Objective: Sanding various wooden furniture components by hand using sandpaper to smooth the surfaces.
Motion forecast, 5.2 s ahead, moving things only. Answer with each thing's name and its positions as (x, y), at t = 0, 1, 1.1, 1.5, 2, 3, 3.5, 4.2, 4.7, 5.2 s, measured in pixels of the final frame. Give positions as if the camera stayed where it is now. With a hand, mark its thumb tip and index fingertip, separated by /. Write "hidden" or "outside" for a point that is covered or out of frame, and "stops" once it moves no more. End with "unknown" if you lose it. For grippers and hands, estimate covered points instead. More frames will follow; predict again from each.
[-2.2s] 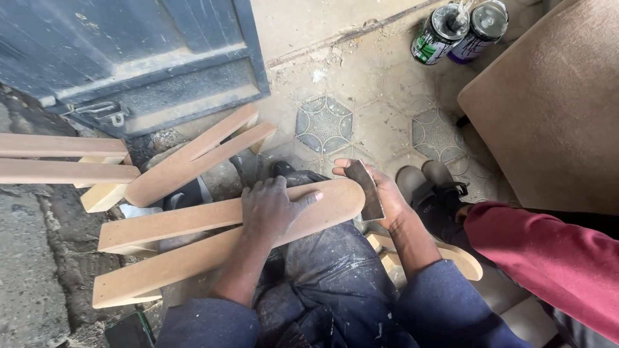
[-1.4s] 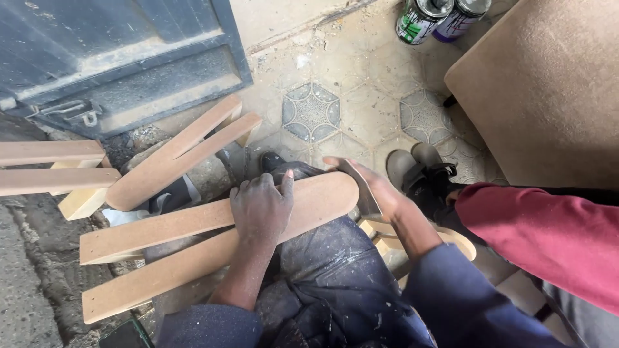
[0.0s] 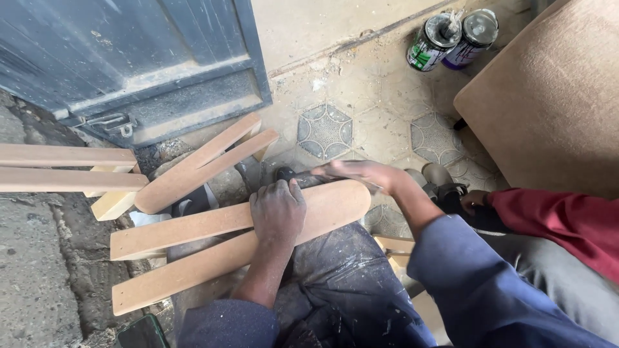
forked wooden furniture piece with two block legs: (247, 230) (239, 236) (239, 237) (236, 236) (238, 236) (245, 237) (234, 237) (205, 260) (207, 252) (203, 261)
dark sandpaper piece: (314, 178) (383, 208) (384, 220) (308, 179) (390, 224) (378, 187) (350, 195) (356, 193) (332, 200) (254, 226)
left hand: (291, 179)/(287, 199) (292, 183)/(286, 202) (292, 183)/(286, 202) (293, 185)/(286, 201) (295, 184)/(288, 201) (297, 190)/(289, 199) (244, 264)/(222, 235) (233, 228)/(230, 231) (240, 225)/(231, 229) (231, 207)/(229, 230)
right hand: (336, 157)/(319, 166) (382, 181)/(364, 190) (387, 186)/(366, 193) (311, 182)/(306, 180) (387, 190)/(373, 202) (377, 171)/(372, 170) (345, 210)/(340, 183) (345, 189)/(334, 162) (330, 215)/(329, 169) (244, 233)/(246, 193)

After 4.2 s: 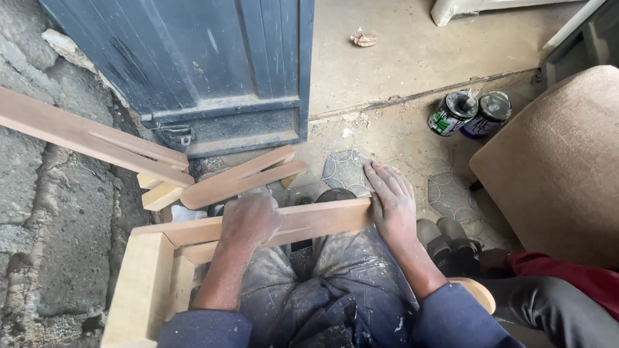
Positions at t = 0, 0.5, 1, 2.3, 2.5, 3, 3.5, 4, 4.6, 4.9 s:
forked wooden furniture piece with two block legs: (247, 234) (246, 232) (247, 231) (261, 226) (258, 226) (256, 230) (255, 223) (250, 228) (242, 231) (242, 233)
dark sandpaper piece: (379, 193) (357, 201) (292, 211) (311, 207) (332, 199) (241, 203) (229, 198) (357, 177) (278, 191) (352, 175)
left hand: (272, 213)/(267, 219) (277, 212)/(268, 217) (279, 188)/(269, 213) (183, 229)/(188, 215) (182, 230)/(184, 217) (175, 232)/(184, 218) (180, 223)/(194, 213) (168, 215)/(182, 214) (174, 225)/(181, 217) (206, 210)/(199, 217)
right hand: (370, 190)/(364, 166) (354, 214)/(357, 176) (284, 213)/(289, 184) (304, 209)/(309, 185) (327, 197)/(336, 175) (232, 209)/(242, 192) (230, 209)/(229, 186) (352, 174)/(361, 156) (274, 190)/(279, 178) (344, 175)/(353, 158)

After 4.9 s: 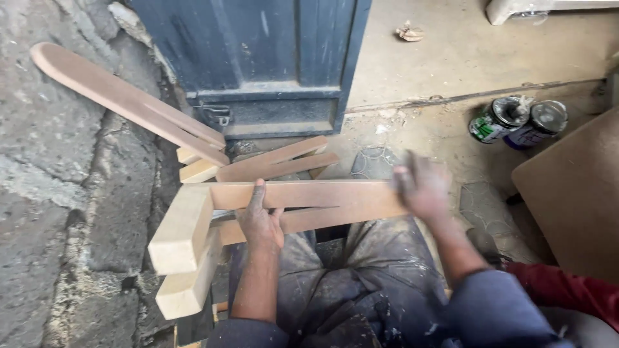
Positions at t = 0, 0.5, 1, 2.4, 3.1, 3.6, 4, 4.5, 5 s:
forked wooden furniture piece with two block legs: (288, 209) (294, 207) (297, 211) (298, 210) (307, 220) (307, 225) (302, 220) (290, 225) (311, 225)
dark sandpaper piece: (404, 172) (428, 179) (357, 190) (358, 187) (367, 197) (376, 207) (361, 220) (382, 219) (299, 236)
left hand: (261, 180)/(250, 187) (275, 185)/(277, 189) (232, 186)/(246, 192) (309, 190)/(305, 196) (318, 248)/(308, 224) (342, 238)/(335, 222) (316, 235)/(306, 224) (277, 240)/(262, 232) (301, 200)/(310, 198)
right hand: (396, 171)/(407, 155) (429, 174)/(439, 165) (355, 188)/(360, 166) (354, 184)/(362, 164) (364, 194)/(370, 180) (352, 215)/(355, 197) (349, 250)/(344, 211) (370, 234)/(371, 211) (282, 267)/(275, 246)

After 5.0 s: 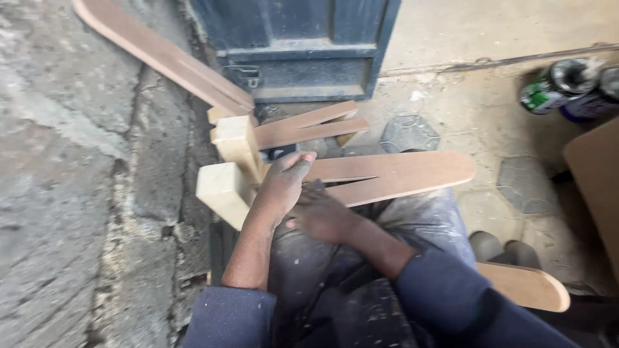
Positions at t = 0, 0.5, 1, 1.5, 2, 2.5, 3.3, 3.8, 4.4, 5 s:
forked wooden furniture piece with two block legs: (319, 182) (304, 181) (307, 177) (316, 179) (312, 180) (318, 183) (328, 187) (329, 189) (332, 182) (320, 186)
dark sandpaper piece: (308, 196) (436, 157) (380, 179) (340, 191) (319, 189) (309, 189) (376, 163) (351, 165) (413, 164) (409, 163)
left hand: (307, 156)/(316, 154) (338, 178)/(334, 175) (319, 191)/(316, 180) (286, 196)/(284, 186) (267, 221)/(241, 218) (267, 221)/(251, 224) (274, 208)/(245, 200) (274, 214)/(239, 206) (284, 219)/(271, 244) (362, 210)/(353, 187)
right hand: (292, 227)/(285, 207) (417, 165)/(423, 143) (368, 202)/(365, 185) (338, 216)/(325, 185) (328, 204)/(303, 196) (308, 197)/(303, 196) (363, 184)/(374, 140) (340, 182)/(349, 140) (398, 180)/(405, 148) (396, 169)/(419, 144)

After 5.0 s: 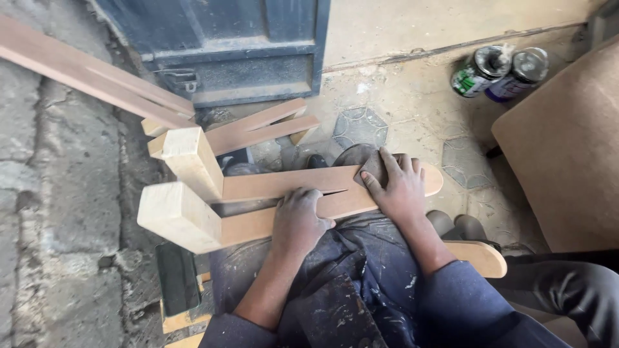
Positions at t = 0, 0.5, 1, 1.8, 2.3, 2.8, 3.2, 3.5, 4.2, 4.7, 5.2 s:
dark sandpaper piece: (373, 170) (370, 171) (364, 174) (346, 196) (361, 194) (310, 213) (327, 211) (371, 193) (326, 179) (327, 175) (411, 157)
left hand: (329, 220)/(319, 197) (336, 223)/(332, 203) (301, 231)/(286, 208) (311, 232)/(304, 205) (325, 222)/(315, 196) (281, 202)/(284, 196) (304, 216)/(306, 206) (306, 215)/(309, 208) (317, 184)/(302, 169) (298, 173)/(291, 170) (307, 192)/(274, 175)
right hand: (361, 177)/(382, 150) (360, 179)/(378, 151) (355, 178)/(371, 160) (338, 228)/(330, 189) (367, 212)/(344, 196) (311, 227)/(294, 220) (343, 221)/(327, 204) (366, 214)/(362, 186) (317, 190)/(333, 164) (312, 192)/(320, 167) (395, 160)/(413, 143)

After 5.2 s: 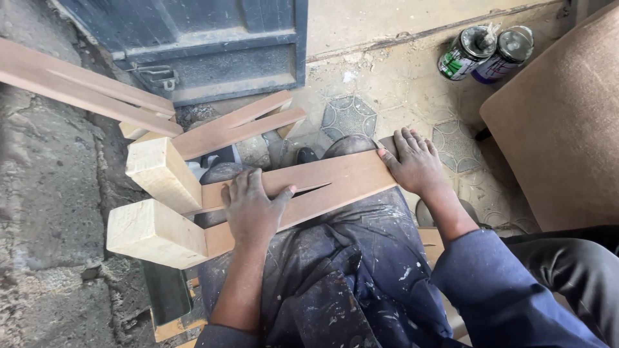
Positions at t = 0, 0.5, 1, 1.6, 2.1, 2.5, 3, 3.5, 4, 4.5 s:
forked wooden furniture piece with two block legs: (266, 201) (264, 200) (267, 198) (265, 199) (269, 199) (273, 181) (285, 147) (278, 188) (278, 190) (273, 190)
dark sandpaper piece: (397, 148) (287, 169) (333, 175) (366, 164) (365, 142) (357, 128) (353, 115) (341, 135) (348, 131) (393, 129)
left hand: (292, 189)/(258, 173) (268, 178)/(249, 170) (273, 186)/(264, 170) (299, 216)/(294, 191) (282, 203)/(277, 194) (292, 176)/(286, 148) (272, 175)/(272, 148) (279, 222)/(281, 194) (328, 210)/(323, 185) (309, 186)/(320, 177)
right hand: (380, 151)/(399, 133) (272, 192)/(275, 156) (310, 193)/(320, 161) (370, 175)/(368, 173) (370, 139)/(380, 150) (359, 126)/(376, 136) (355, 114)/(370, 128) (345, 134)/(356, 144) (347, 127)/(352, 133) (398, 140)/(405, 129)

